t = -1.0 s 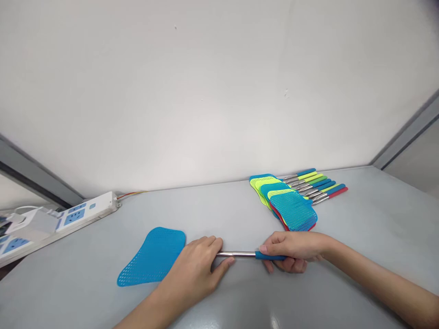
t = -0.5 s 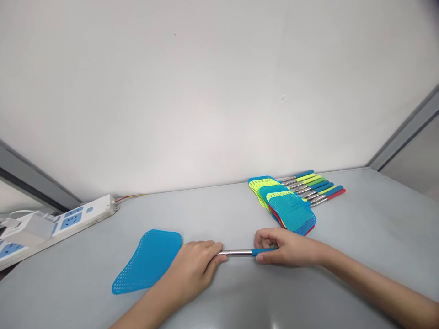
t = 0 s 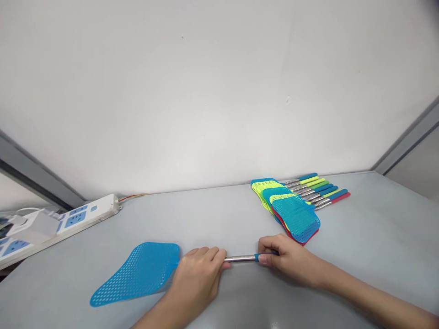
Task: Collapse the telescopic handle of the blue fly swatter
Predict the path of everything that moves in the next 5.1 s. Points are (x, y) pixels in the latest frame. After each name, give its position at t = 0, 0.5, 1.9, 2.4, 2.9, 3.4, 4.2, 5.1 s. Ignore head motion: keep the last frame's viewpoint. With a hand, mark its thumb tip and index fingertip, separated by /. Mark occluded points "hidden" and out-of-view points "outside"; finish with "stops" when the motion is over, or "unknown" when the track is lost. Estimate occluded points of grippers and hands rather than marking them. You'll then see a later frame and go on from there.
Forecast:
blue telescopic fly swatter: (202, 260) (207, 273) (221, 276) (221, 275) (221, 272) (219, 237) (223, 219) (224, 218)
left hand: (223, 260)/(222, 267) (231, 275)/(230, 282) (239, 283)/(234, 286) (238, 282)/(234, 287) (237, 278)/(230, 281) (219, 272)/(238, 266) (202, 189)/(208, 192) (205, 187)/(221, 192)
right hand: (260, 259)/(270, 264) (262, 276)/(273, 292) (259, 284)/(268, 301) (259, 283)/(268, 300) (258, 278)/(264, 298) (251, 259)/(253, 276) (250, 249)/(246, 267) (247, 248)/(252, 265)

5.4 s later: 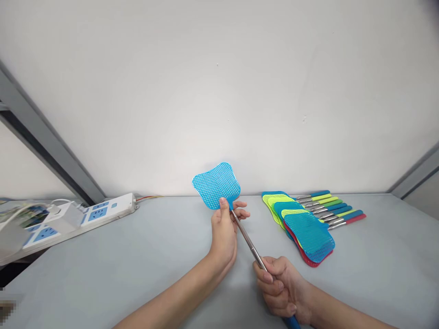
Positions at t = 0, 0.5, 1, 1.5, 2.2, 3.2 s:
blue telescopic fly swatter: (241, 229) (244, 234) (245, 237) stops
left hand: (227, 197)/(239, 204) (228, 205)/(241, 207) (232, 209)/(244, 210) (234, 213)/(246, 215) (234, 216)/(245, 227) (235, 211)/(244, 229)
right hand: (262, 262)/(269, 280) (265, 271)/(271, 281) (265, 270)/(270, 281) (265, 271)/(273, 284) (261, 270)/(268, 285) (261, 267)/(264, 282)

